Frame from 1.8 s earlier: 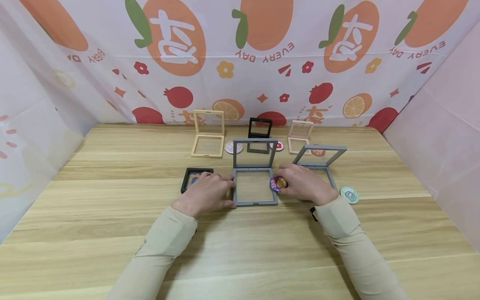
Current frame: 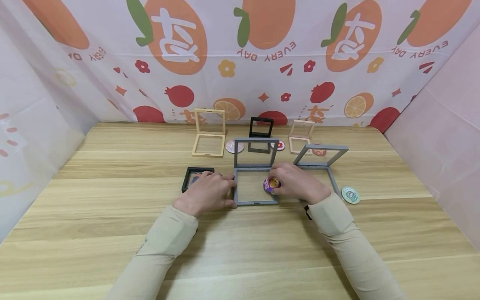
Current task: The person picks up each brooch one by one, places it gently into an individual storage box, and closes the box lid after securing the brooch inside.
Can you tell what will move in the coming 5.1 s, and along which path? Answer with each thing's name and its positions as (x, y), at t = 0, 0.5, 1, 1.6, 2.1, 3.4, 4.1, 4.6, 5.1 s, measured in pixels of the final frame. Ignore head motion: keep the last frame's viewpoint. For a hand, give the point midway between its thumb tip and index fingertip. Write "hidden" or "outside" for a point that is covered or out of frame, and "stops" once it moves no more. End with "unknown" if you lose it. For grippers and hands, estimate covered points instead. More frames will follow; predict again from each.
purple round brooch: (271, 184) (268, 185) (265, 185) (260, 185) stops
left hand: (221, 201) (222, 201) (223, 199) (222, 199) (222, 200) (222, 200) (224, 197) (223, 176) (221, 169)
right hand: (258, 188) (254, 188) (250, 188) (246, 188) (242, 189) (241, 189) (242, 187) (251, 176) (256, 170)

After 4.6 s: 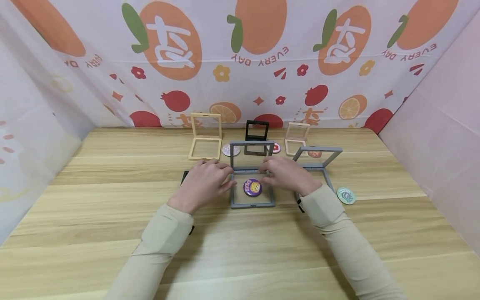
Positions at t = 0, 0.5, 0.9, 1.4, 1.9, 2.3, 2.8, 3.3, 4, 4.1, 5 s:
left hand: (219, 179) (217, 172) (217, 163) (215, 156) (214, 148) (214, 146) (220, 147) (221, 151) (224, 158) (223, 160) (222, 166)
right hand: (247, 178) (252, 172) (254, 169) (257, 161) (259, 150) (259, 146) (256, 147) (253, 153) (255, 159) (255, 159) (254, 167)

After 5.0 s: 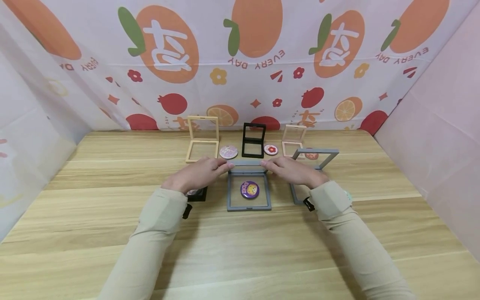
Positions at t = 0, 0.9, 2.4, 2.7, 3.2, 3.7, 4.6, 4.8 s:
left hand: (219, 168) (221, 168) (222, 172) (224, 174) (223, 177) (223, 179) (224, 186) (223, 187)
right hand: (252, 169) (250, 169) (250, 173) (250, 176) (249, 179) (250, 180) (249, 184) (248, 185)

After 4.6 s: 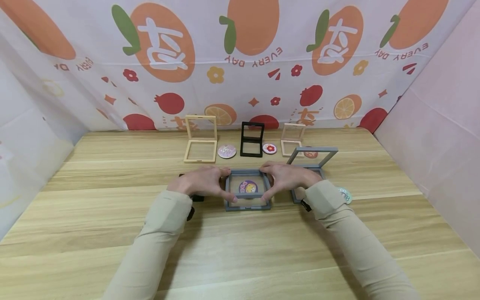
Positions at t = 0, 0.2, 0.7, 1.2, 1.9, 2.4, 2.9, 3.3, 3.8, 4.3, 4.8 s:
left hand: (222, 186) (221, 186) (221, 189) (221, 191) (221, 194) (221, 196) (220, 197) (221, 195) (219, 197) (219, 202) (220, 202)
right hand: (247, 183) (246, 185) (247, 187) (246, 189) (246, 191) (246, 192) (245, 192) (245, 192) (244, 196) (243, 199) (244, 200)

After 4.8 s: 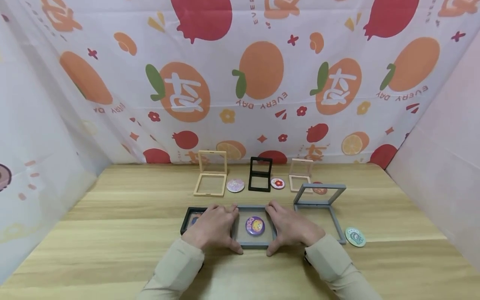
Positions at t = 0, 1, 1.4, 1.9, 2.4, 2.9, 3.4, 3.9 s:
left hand: (228, 232) (238, 217) (244, 217) (256, 219) (266, 222) (275, 225) (281, 229) (289, 233)
right hand: (252, 231) (265, 219) (280, 221) (295, 220) (304, 220) (312, 221) (319, 225) (327, 226)

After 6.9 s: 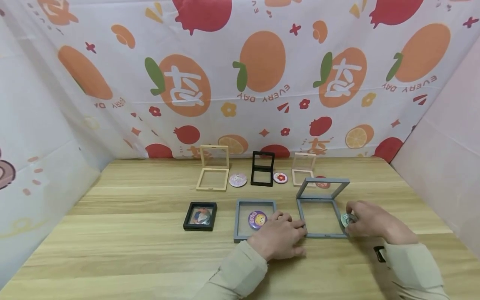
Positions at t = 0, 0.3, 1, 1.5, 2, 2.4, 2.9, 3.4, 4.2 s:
mint green round brooch: (348, 220) (343, 218) (334, 214) (328, 215) (325, 216) (323, 214) stops
right hand: (336, 224) (330, 222) (321, 218) (315, 217) (312, 219) (311, 218) (309, 220) stops

